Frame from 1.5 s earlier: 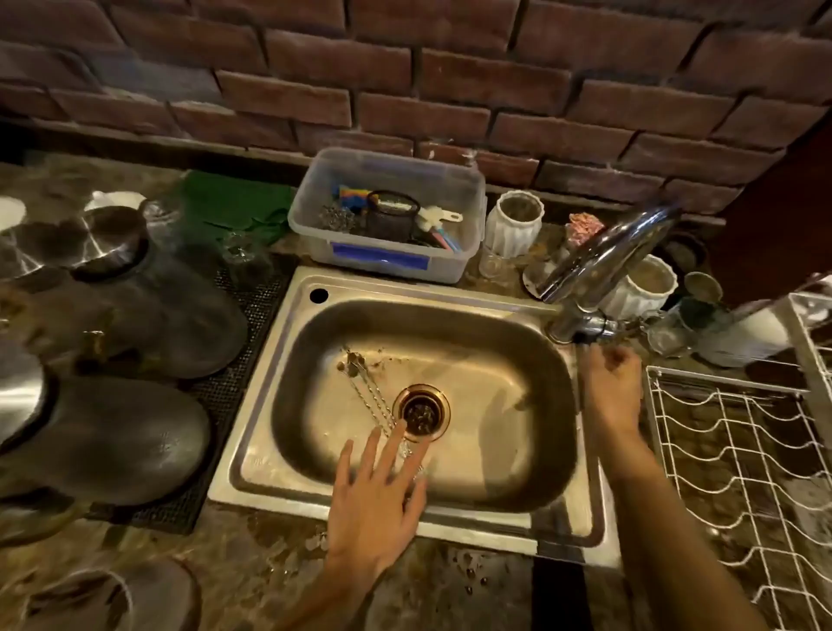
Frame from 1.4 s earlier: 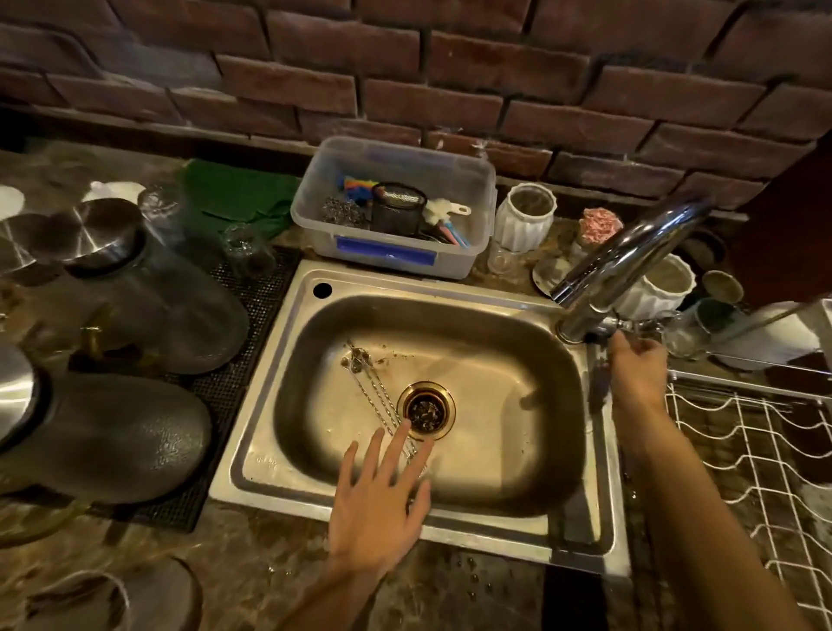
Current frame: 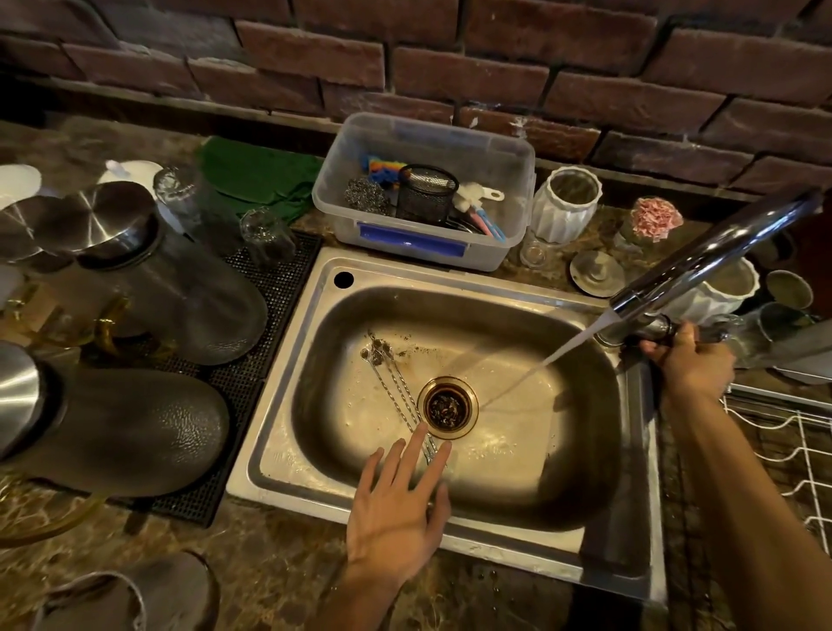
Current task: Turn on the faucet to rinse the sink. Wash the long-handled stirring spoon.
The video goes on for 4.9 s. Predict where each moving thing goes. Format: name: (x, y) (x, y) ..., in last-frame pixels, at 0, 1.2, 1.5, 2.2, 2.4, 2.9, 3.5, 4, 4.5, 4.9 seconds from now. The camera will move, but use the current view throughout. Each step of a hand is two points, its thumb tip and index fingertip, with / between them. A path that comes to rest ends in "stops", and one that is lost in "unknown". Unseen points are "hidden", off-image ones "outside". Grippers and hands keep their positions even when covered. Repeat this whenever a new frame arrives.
long twisted metal bar spoon: (406, 394) (406, 394) (406, 394) (406, 394) (406, 394) (406, 403) (428, 404) (465, 416) (493, 434) (511, 464)
left hand: (445, 487)/(447, 446) (446, 492)/(448, 445) (444, 495)/(439, 461) (393, 395)/(407, 399) (388, 388)/(403, 397) (391, 390)/(404, 395) (420, 384)/(426, 379) (462, 384)/(464, 372) (487, 396)/(488, 378) (497, 403)/(492, 384)
right hand: (688, 322)/(666, 340) (687, 324)/(660, 343) (656, 343)/(657, 343) (456, 392)/(450, 389) (424, 396)/(419, 398) (422, 410)/(414, 411) (437, 413)/(433, 417) (473, 417)/(466, 418) (493, 425)/(482, 434) (511, 447)/(495, 460)

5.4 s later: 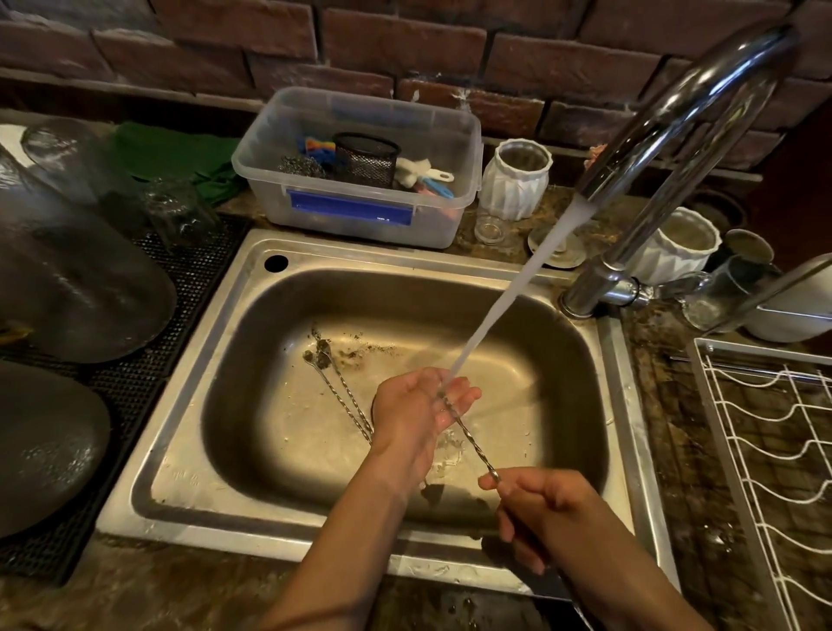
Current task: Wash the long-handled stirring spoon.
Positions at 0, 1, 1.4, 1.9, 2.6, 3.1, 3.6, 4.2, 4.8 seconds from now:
long twisted metal bar spoon: (499, 481) (493, 455) (471, 406) (446, 358) (418, 315) (434, 342) (459, 384) (499, 453) (486, 463)
left hand: (437, 372)/(454, 378) (459, 371)/(472, 358) (468, 375)/(483, 358) (446, 346)/(458, 316) (422, 291)/(428, 269) (436, 315)/(438, 295) (456, 349)/(473, 351) (456, 370)/(472, 374) (434, 373)/(451, 378)
right hand: (497, 482)/(483, 512) (486, 462)/(476, 470) (467, 419)/(457, 415) (450, 373)/(437, 380) (474, 321)/(419, 345) (451, 369)/(428, 373) (477, 415)/(454, 415) (515, 476)/(499, 509) (499, 476)/(486, 510)

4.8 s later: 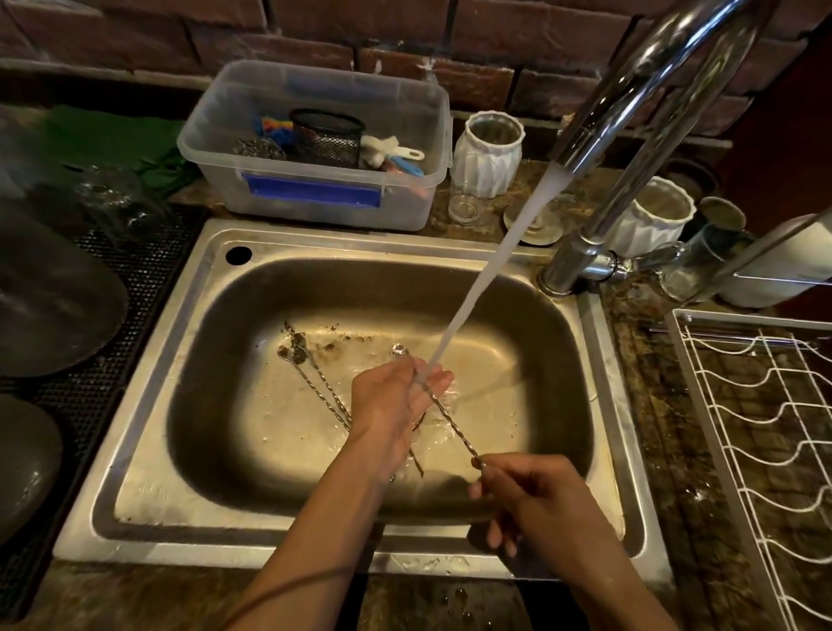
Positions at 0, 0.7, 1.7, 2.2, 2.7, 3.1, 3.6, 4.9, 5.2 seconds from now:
long twisted metal bar spoon: (472, 453) (422, 402) (459, 411) stops
long twisted metal bar spoon: (342, 406) (342, 406) (342, 406) (336, 408) (339, 409) (342, 410) (371, 393) (446, 411) (457, 429)
left hand: (415, 362)/(432, 365) (408, 373)/(419, 373) (293, 372)/(303, 370) (285, 377)/(296, 377) (293, 374)/(303, 370) (292, 373)/(300, 368) (325, 377)/(333, 377) (421, 361)/(431, 351) (422, 360)/(430, 351)
right hand: (485, 464)/(474, 499) (410, 399)/(414, 401) (448, 397)/(453, 393) (330, 408)/(339, 411) (352, 407)/(340, 418) (335, 409)/(343, 414) (373, 391)/(376, 400) (440, 411)/(442, 455) (453, 426)/(457, 474)

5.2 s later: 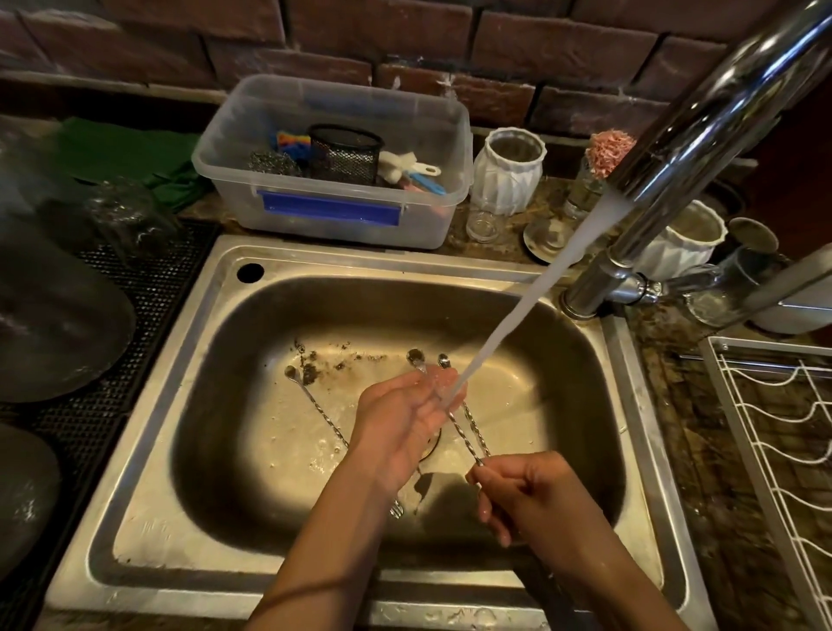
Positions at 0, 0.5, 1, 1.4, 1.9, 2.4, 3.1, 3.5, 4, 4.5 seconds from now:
long twisted metal bar spoon: (481, 464) (500, 494) (528, 516) (545, 527) (494, 470) (459, 411) (431, 344) (414, 322) (427, 355) (458, 414)
left hand: (440, 387)/(448, 377) (444, 389)/(450, 376) (434, 369)/(456, 378) (453, 374)/(475, 379) (463, 371)/(473, 364) (456, 364)/(464, 354) (425, 311)/(438, 292) (409, 292)/(424, 267) (418, 323)/(435, 297) (441, 367)/(461, 346)
right hand: (476, 461)/(481, 516) (493, 493)/(496, 553) (537, 526)/(530, 571) (550, 546)/(529, 548) (492, 480)/(475, 492) (461, 421)/(449, 454) (455, 376)/(422, 382) (434, 365)/(413, 369) (454, 399)/(432, 421) (484, 458)/(461, 466)

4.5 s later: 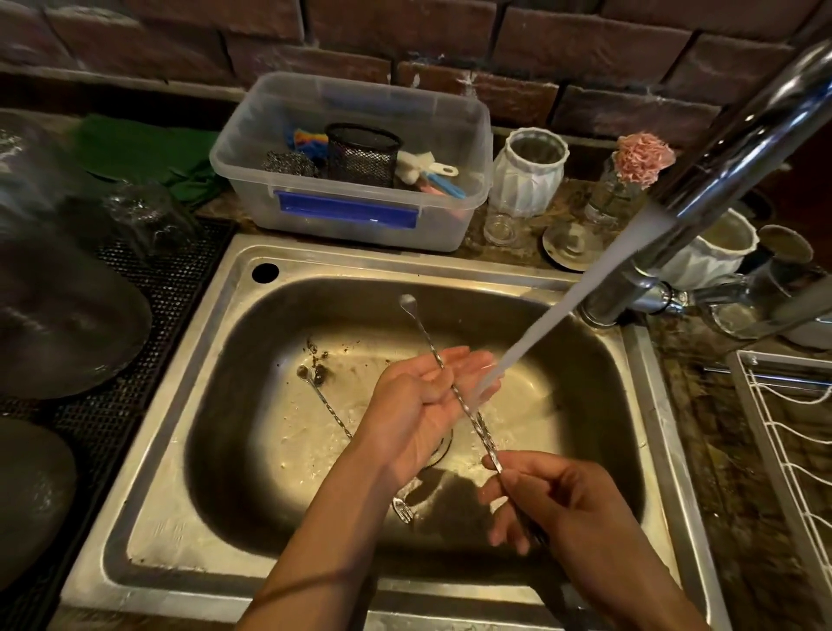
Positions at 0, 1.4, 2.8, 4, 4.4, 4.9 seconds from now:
long twisted metal bar spoon: (474, 424) (486, 438) stops
long twisted metal bar spoon: (354, 442) (354, 442) (358, 441) (454, 442) (470, 454) (503, 503)
left hand: (457, 375)/(478, 353) (371, 413)/(395, 418) (302, 404)/(322, 400) (447, 401)/(444, 381) (453, 395)/(449, 381) (463, 398)/(462, 387)
right hand: (501, 470)/(477, 479) (495, 440)/(492, 447) (356, 432)/(358, 437) (450, 433)/(439, 450) (466, 441)/(452, 466) (503, 489)/(488, 535)

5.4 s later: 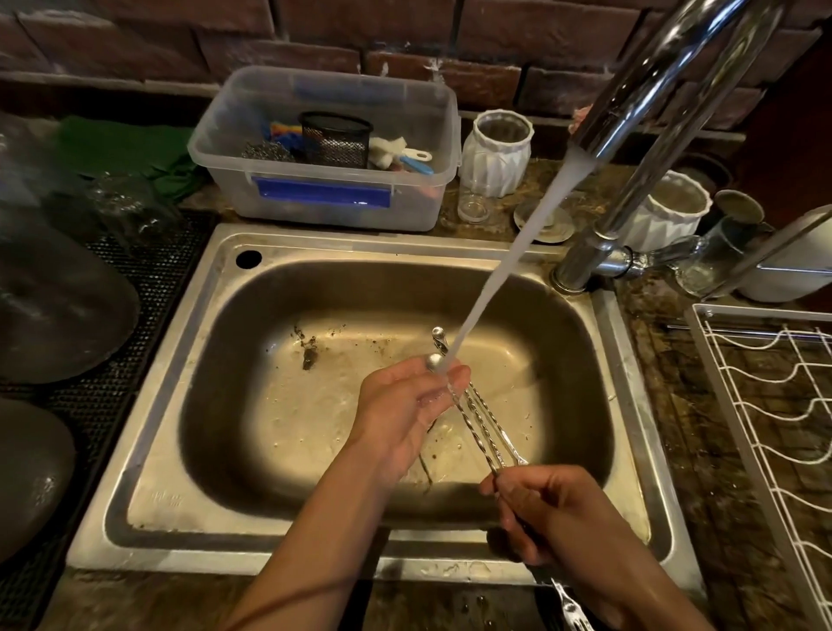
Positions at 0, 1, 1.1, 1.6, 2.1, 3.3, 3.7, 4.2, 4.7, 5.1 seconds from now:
long twisted metal bar spoon: (499, 479) (526, 482) (526, 483) (476, 437) (451, 389) (370, 295) (381, 310) (416, 349) (470, 403) (498, 444)
left hand: (453, 381)/(451, 364) (452, 364)/(472, 365) (455, 364)/(471, 362) (456, 367)/(464, 355) (461, 366)/(464, 348) (374, 287)/(385, 268) (380, 302)/(395, 278) (414, 337)/(429, 318) (429, 352)/(452, 349) (434, 361)/(455, 363)
right hand: (500, 476)/(486, 510) (527, 492)/(512, 510) (528, 493)/(519, 524) (473, 440)/(464, 474) (452, 389)/(441, 422) (416, 362)/(397, 362) (423, 363)/(406, 370) (459, 402)/(433, 403) (497, 441)/(473, 447) (522, 474)/(497, 496)

